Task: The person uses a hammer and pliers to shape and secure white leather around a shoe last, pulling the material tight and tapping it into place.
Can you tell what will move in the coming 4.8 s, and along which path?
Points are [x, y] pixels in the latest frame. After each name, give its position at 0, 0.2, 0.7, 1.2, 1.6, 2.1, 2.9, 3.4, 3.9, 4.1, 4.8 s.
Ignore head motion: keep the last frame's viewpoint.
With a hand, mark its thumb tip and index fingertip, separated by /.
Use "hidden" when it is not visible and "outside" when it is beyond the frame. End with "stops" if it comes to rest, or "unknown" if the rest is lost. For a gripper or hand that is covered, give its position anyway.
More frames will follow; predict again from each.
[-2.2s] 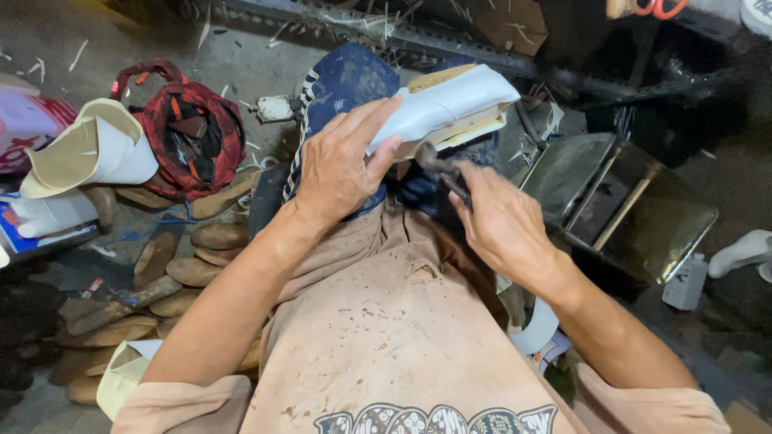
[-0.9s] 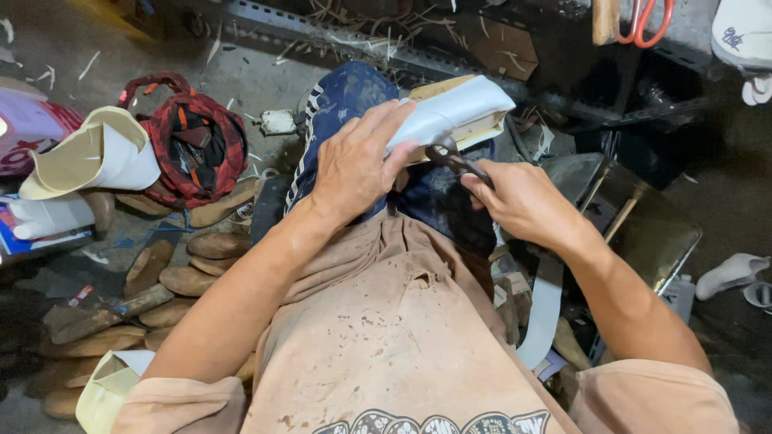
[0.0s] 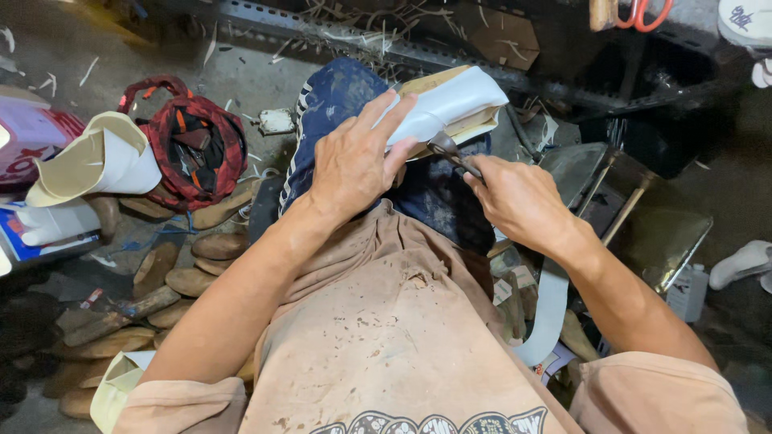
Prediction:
wooden shoe last with white leather upper: [437, 111] [439, 115] [440, 120] [413, 126] [407, 131] [403, 132] [402, 133] [398, 140] [407, 135] stops
dark metal pliers: [458, 158] [458, 161] [457, 186] [447, 248] stops
hammer with wooden handle: [602, 13] [602, 13] [602, 13] [602, 13] outside [408, 56] [417, 133] [398, 142] [427, 145] [419, 156] [445, 235]
left hand: [410, 143]/[414, 101] [411, 145]/[414, 106] [437, 165]/[398, 80] [393, 116]/[382, 94] [389, 135]/[378, 119] [393, 138]/[377, 118] [399, 145]/[381, 118] [398, 153]/[382, 124] [404, 169]/[378, 122] [408, 171]/[381, 121] [414, 197]/[383, 122]
right hand: [476, 181]/[472, 172] [470, 183]/[470, 171] [460, 198]/[470, 196] outside outside [422, 78]/[432, 94] [425, 152]/[435, 149] [413, 155]/[422, 156] [450, 151]/[455, 180] [449, 158]/[447, 181] [442, 223]/[460, 223]

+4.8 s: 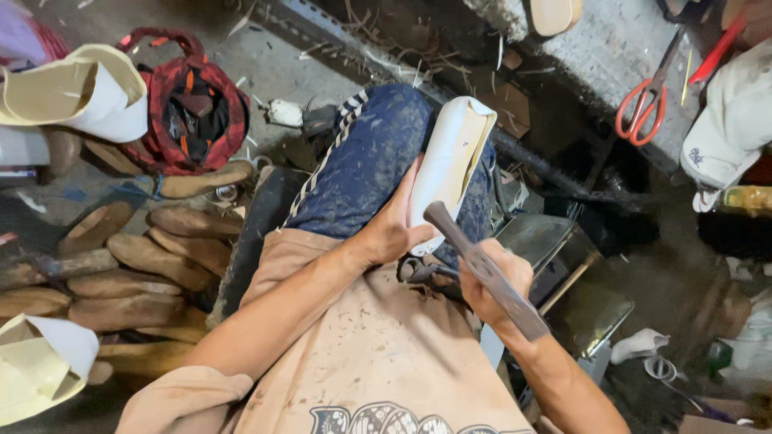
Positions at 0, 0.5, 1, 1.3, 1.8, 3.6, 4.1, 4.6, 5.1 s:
wooden shoe last with white leather upper: [450, 172] [443, 178] [459, 162] [438, 168] [438, 166] [471, 176] [528, 207] [486, 229] [459, 165]
hammer with wooden handle: [486, 272] [487, 195] [619, 191] [515, 223] [475, 222] hidden [631, 52] stops
left hand: [438, 231]/[424, 157] [443, 231]/[424, 156] [416, 216]/[422, 138] [412, 209]/[418, 164] [413, 207]/[419, 166] [459, 209]/[449, 149] [509, 236]/[561, 160] [469, 271]/[447, 206] [422, 192]/[413, 132]
right hand: [461, 260]/[472, 264] [471, 200]/[472, 209] [586, 192]/[580, 183] [492, 228]/[481, 236] [453, 218]/[453, 218] unknown

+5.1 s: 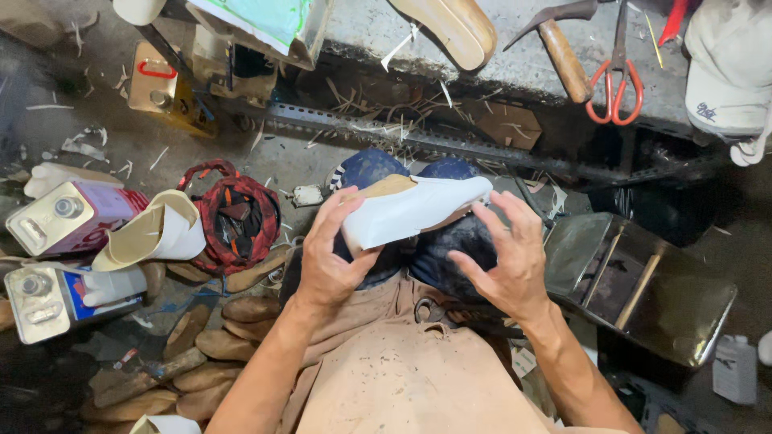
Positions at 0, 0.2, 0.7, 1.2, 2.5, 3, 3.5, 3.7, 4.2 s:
wooden shoe last with white leather upper: [413, 207] [404, 213] [396, 233] [406, 238] [408, 219] [416, 218] [417, 213] stops
left hand: [381, 242]/[357, 195] [384, 247]/[365, 209] [379, 262]/[369, 226] [407, 281]/[393, 244] [388, 229]/[373, 207] [394, 224]/[377, 204] [403, 222]/[381, 199] stops
right hand: [447, 246]/[471, 204] [411, 234]/[411, 208] [434, 224]/[429, 200] [409, 247]/[413, 242] [506, 118]/[503, 98] [511, 14]/[513, 14] [445, 206]/[445, 209] [432, 221]/[431, 221] [428, 217]/[428, 221]

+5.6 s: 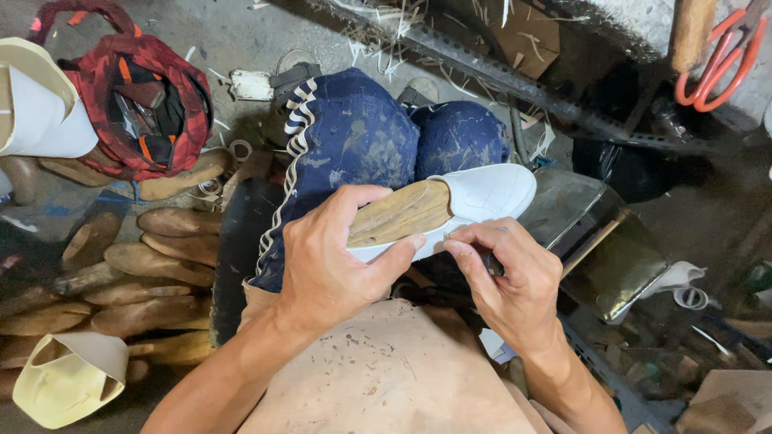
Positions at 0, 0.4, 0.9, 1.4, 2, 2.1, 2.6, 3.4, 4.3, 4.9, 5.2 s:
wooden shoe last with white leather upper: [432, 212] [431, 211] [429, 212] [427, 210] [424, 212] [418, 214] [425, 215] [423, 212] [421, 173] [431, 177] [423, 179]
dark metal pliers: [434, 293] [434, 293] [434, 293] [434, 293] [434, 293] [434, 293] [434, 293] [434, 293] [434, 293] [455, 316] [422, 302]
hammer with wooden handle: [692, 30] [692, 30] [692, 30] [692, 30] outside outside [602, 296] [522, 245] [745, 111] stops
left hand: [415, 238]/[385, 195] [414, 237]/[384, 195] [413, 238]/[383, 196] [412, 240]/[383, 196] [400, 218]/[370, 182] [399, 219]/[369, 184] [399, 217]/[375, 184] [396, 222]/[369, 178] [382, 217]/[381, 164] [457, 188]/[456, 192] [461, 194]/[458, 189]
right hand: [455, 242]/[457, 240] [455, 241]/[459, 240] [455, 242]/[460, 240] [450, 235]/[448, 241] outside outside [544, 284]/[535, 281] [498, 253]/[491, 233] [525, 234]/[530, 225] [446, 352]/[430, 335] [423, 333]/[419, 299]

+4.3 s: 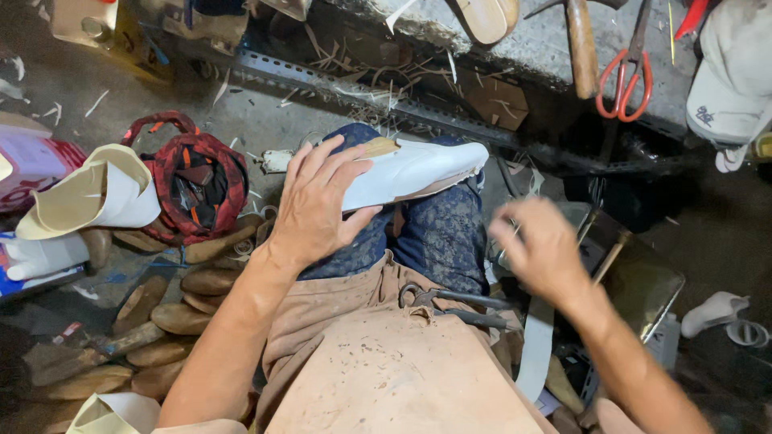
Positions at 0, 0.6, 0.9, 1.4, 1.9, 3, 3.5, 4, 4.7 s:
wooden shoe last with white leather upper: [401, 171] [409, 174] [405, 178] [398, 182] [408, 173] [423, 172] [426, 173] [427, 178] [429, 193]
dark metal pliers: [451, 305] [456, 305] [423, 291] [413, 244] [420, 233] [410, 232] [422, 237] [420, 223] [455, 237]
left hand: [378, 210]/[371, 166] [430, 181]/[429, 184] [434, 186]/[431, 183] [374, 215]/[376, 180] [379, 203]/[382, 171] [376, 216]/[385, 151] [399, 192]/[397, 154] [390, 201]/[399, 160] [404, 222]/[422, 188]
right hand: [499, 222]/[503, 217] [450, 335]/[437, 329] [426, 315]/[421, 291] [415, 268]/[413, 236] [421, 262]/[421, 269] [413, 249]/[413, 236] [425, 269]/[427, 223] [431, 249]/[436, 212] [470, 270]/[472, 232]

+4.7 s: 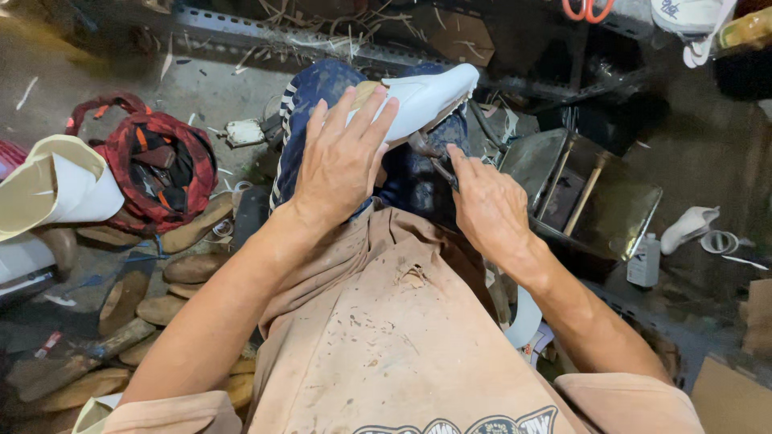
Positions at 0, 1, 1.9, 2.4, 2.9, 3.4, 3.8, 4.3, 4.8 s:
wooden shoe last with white leather upper: [404, 105] [403, 93] [398, 88] [393, 97] [403, 87] [394, 95] [395, 93] [407, 109] [399, 95]
dark metal pliers: [438, 160] [429, 145] [451, 128] [438, 135] [445, 131] [460, 123] [451, 123] [451, 153] [457, 131]
left hand: [382, 143]/[396, 101] [378, 135]/[375, 70] [392, 120]/[393, 61] [391, 124]/[395, 71] [398, 124]/[401, 69] [402, 122]/[388, 63] [394, 121]/[390, 59] [402, 131]/[404, 73] [409, 122]/[398, 65]
right hand: [457, 190]/[455, 151] [455, 171]/[447, 142] [482, 162]/[467, 127] [477, 159]/[478, 148] [469, 160]/[456, 139] [481, 151]/[482, 121] [479, 147]/[480, 128] [464, 160]/[466, 154] [474, 153]/[480, 132]

